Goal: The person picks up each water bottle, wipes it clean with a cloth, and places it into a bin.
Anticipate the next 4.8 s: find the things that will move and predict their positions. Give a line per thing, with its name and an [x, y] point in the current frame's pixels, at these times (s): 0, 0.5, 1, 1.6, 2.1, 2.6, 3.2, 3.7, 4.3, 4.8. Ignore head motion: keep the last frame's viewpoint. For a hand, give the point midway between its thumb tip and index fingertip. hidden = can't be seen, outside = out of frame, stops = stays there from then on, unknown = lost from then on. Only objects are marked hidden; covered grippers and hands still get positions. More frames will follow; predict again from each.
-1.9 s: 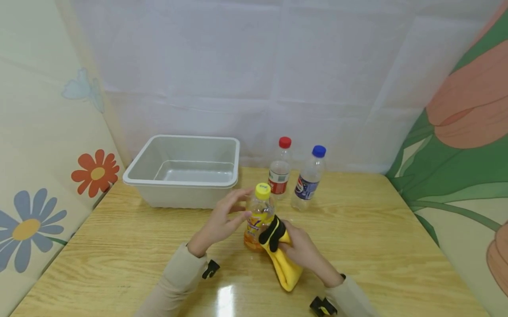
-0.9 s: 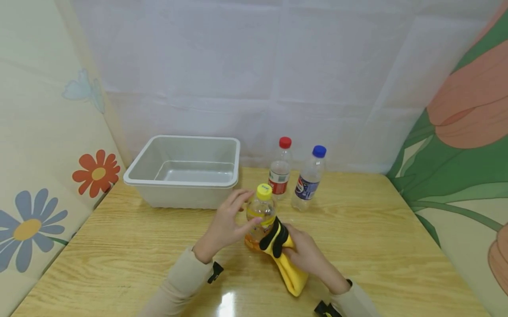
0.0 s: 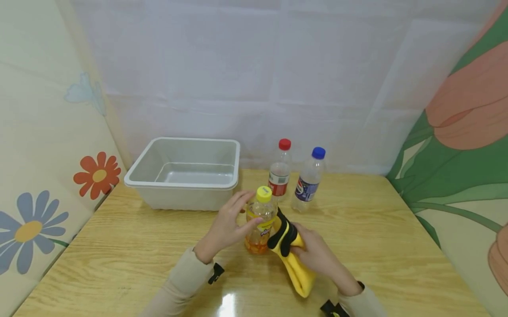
yellow cloth with black trim: [292, 255] [293, 247] [292, 236] [287, 234] [285, 234] [283, 236] [280, 239] [279, 244] [278, 249] [280, 252]
right hand: [292, 237] [297, 230] [300, 219] [294, 217] [289, 216] [288, 216] [287, 219] [285, 222] [282, 228] [281, 231]

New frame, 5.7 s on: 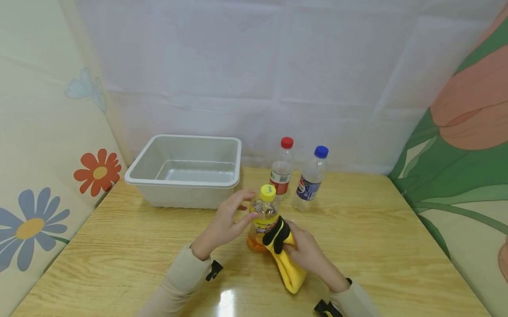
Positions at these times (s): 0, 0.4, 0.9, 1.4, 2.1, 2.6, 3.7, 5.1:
yellow cloth with black trim: [286, 255] [287, 257] [289, 260] [292, 253] [291, 239] [290, 234] [285, 242] [285, 254]
right hand: [286, 234] [287, 237] [287, 239] [295, 233] [297, 220] [293, 218] [288, 221] [282, 232]

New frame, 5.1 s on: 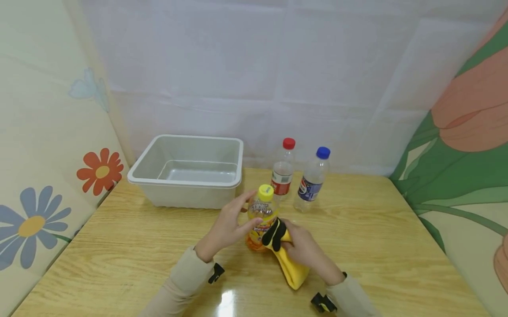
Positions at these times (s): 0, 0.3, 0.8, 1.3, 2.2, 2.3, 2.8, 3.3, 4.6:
yellow-capped iced tea bottle: [261, 219] [262, 219] [255, 218] [244, 217] [226, 211] [224, 209] [213, 200] [208, 194] [199, 180]
yellow cloth with black trim: [287, 254] [296, 249] [321, 252] [332, 257] [330, 251] stops
left hand: [264, 207] [264, 206] [256, 206] [244, 204] [222, 196] [218, 195] [204, 183] [198, 178] [188, 162]
right hand: [284, 233] [295, 231] [319, 235] [329, 244] [319, 247] [318, 248] [311, 241] [281, 207] [239, 182]

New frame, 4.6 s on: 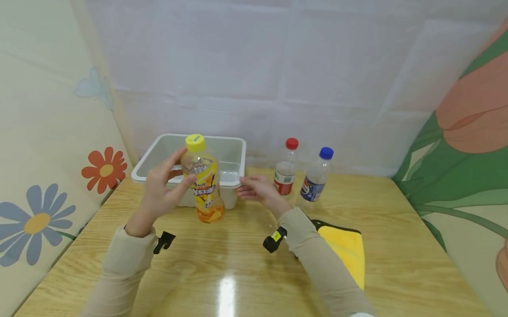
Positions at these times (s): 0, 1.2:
yellow-capped iced tea bottle: [203, 180] [178, 136]
left hand: [193, 161] [165, 113]

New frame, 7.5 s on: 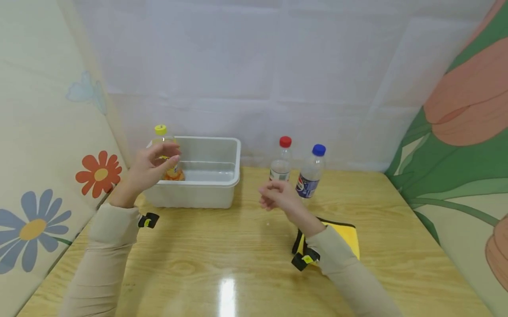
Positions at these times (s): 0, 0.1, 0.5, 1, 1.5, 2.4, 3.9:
left hand: [181, 153] [187, 159] [215, 181] [238, 201] [250, 212] [272, 185] [284, 162]
right hand: [263, 192] [266, 194] [277, 204] [292, 220] [309, 232] [320, 248] [322, 241]

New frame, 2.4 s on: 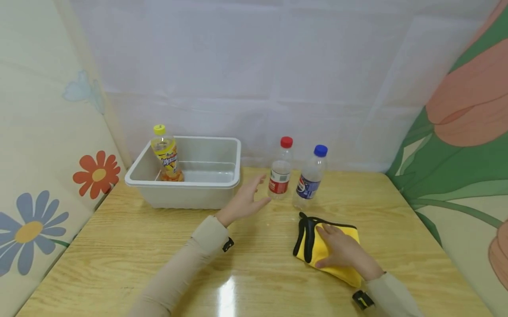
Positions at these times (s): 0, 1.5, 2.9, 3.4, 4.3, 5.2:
yellow cloth with black trim: [329, 249] [329, 247] hidden [329, 247] [330, 238] [303, 222]
red-capped clear water bottle: [281, 168] [281, 168] [274, 190] [270, 205] [263, 216] [264, 217]
left hand: [272, 186] [285, 163] [278, 188] [273, 204] [265, 215] [266, 217]

